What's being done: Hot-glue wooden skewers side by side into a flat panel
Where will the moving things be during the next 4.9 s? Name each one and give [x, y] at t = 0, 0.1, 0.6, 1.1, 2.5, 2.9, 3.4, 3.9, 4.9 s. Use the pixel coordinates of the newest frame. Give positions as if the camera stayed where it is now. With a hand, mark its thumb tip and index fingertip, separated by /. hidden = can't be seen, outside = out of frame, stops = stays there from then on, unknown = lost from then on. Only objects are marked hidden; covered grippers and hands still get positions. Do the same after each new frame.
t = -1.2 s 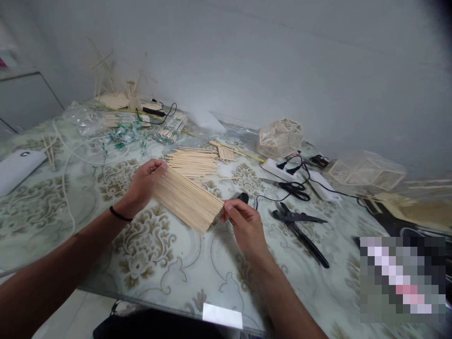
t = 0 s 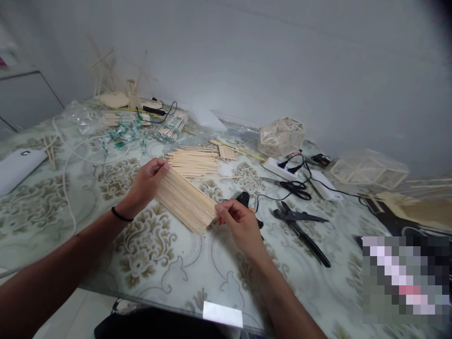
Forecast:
flat panel of wooden skewers: [185, 200] [185, 200] [186, 201] [187, 203] [190, 211] stops
left hand: [170, 167]/[168, 170] [170, 167]/[168, 171] [171, 168]/[169, 172] [171, 168]/[169, 172] [178, 176]/[173, 178] [179, 174]/[177, 177] [176, 173]/[174, 181] stops
right hand: [216, 205]/[217, 213] [216, 205]/[217, 213] [216, 207]/[219, 214] [223, 206]/[220, 217] [215, 210]/[219, 221] [214, 211]/[218, 221] [212, 211]/[214, 221] stops

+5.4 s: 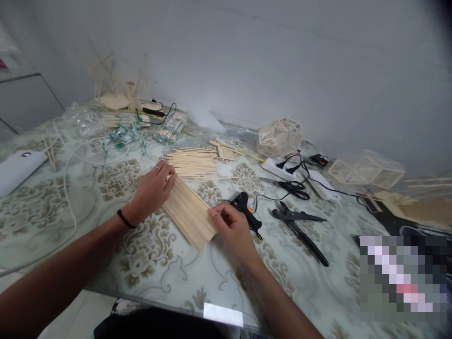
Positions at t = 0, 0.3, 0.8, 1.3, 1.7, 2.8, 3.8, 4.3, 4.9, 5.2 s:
flat panel of wooden skewers: [188, 212] [187, 213] [188, 211] [188, 212] [189, 211] [188, 217] [190, 223] [190, 231] [190, 226] [192, 232]
left hand: [174, 174]/[173, 175] [172, 173]/[172, 178] [170, 173]/[172, 175] [178, 176]/[176, 180] [178, 177]/[172, 181] [184, 190]/[179, 195] [187, 199]/[183, 202] [192, 215]/[188, 218] [191, 210]/[185, 215] [194, 216]/[189, 220]
right hand: [210, 211]/[212, 220] [209, 210]/[211, 220] [211, 210]/[213, 219] [213, 210]/[214, 220] [211, 211]/[213, 217] [211, 212]/[213, 219] [211, 214]/[216, 222] [205, 219]/[208, 227] [206, 217]/[205, 220] [202, 218]/[202, 223]

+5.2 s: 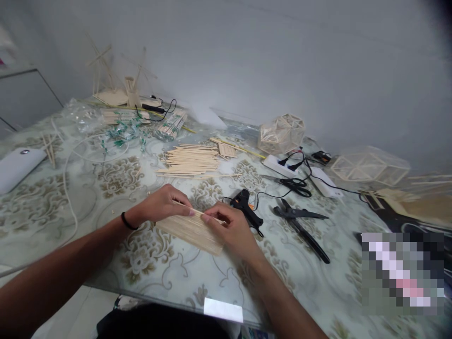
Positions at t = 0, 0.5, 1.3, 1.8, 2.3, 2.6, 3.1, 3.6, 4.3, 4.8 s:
flat panel of wooden skewers: [192, 230] [192, 233] [190, 233] [190, 236] [190, 238] [187, 239] [186, 239] [186, 240] [190, 227] [189, 233]
left hand: [195, 213]/[189, 218] [193, 216]/[190, 220] [193, 215]/[188, 219] [193, 217]/[197, 216] [196, 217]/[193, 219] [194, 219]/[186, 224] [193, 219]/[185, 224] [191, 222]/[186, 225] [186, 203]/[180, 210] [187, 211]/[188, 217]
right hand: [202, 216]/[203, 221] [203, 217]/[204, 223] [201, 218]/[201, 224] [201, 218]/[202, 230] [200, 218]/[201, 234] [197, 220]/[199, 237] [196, 221]/[202, 238] [196, 221]/[207, 239] [205, 215]/[209, 231] [200, 218]/[202, 232]

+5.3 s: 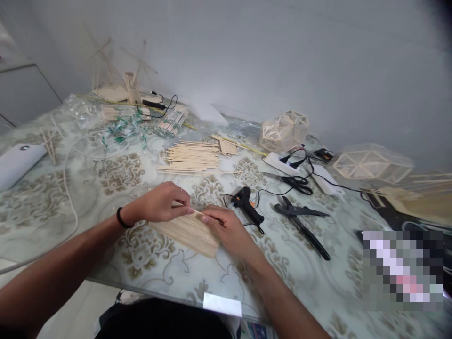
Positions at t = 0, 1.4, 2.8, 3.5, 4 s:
flat panel of wooden skewers: [188, 231] [182, 223] [180, 228] stops
left hand: [193, 211]/[184, 215] [194, 200]/[181, 207] [195, 201]/[198, 191] [198, 222]/[203, 195] [196, 231]/[205, 196]
right hand: [201, 215]/[197, 226] [210, 206]/[219, 229] [192, 227]/[198, 234] [221, 195]/[223, 211] [230, 197]/[243, 214]

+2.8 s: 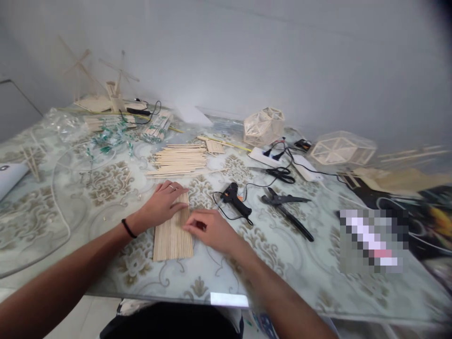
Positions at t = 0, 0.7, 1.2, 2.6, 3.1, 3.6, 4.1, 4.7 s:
left hand: [186, 203]/[188, 192] [190, 222]/[193, 195] [188, 231]/[195, 196] stops
right hand: [183, 228]/[190, 234] [208, 194]/[212, 209] [217, 194]/[230, 209] [389, 267]/[404, 268] [380, 269]/[398, 266] [377, 267]/[404, 264] [358, 246]/[375, 237] [357, 228]/[361, 221]

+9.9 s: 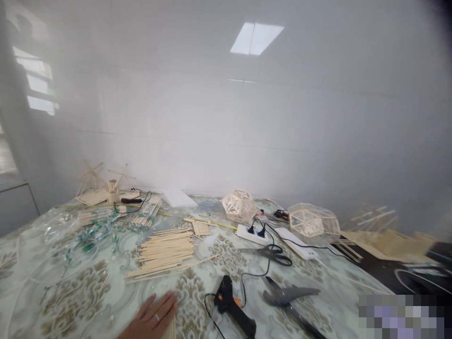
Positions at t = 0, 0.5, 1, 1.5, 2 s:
left hand: [160, 327]/[176, 305] [156, 333]/[176, 312] outside/[176, 324] outside/[174, 322] outside/[177, 316]

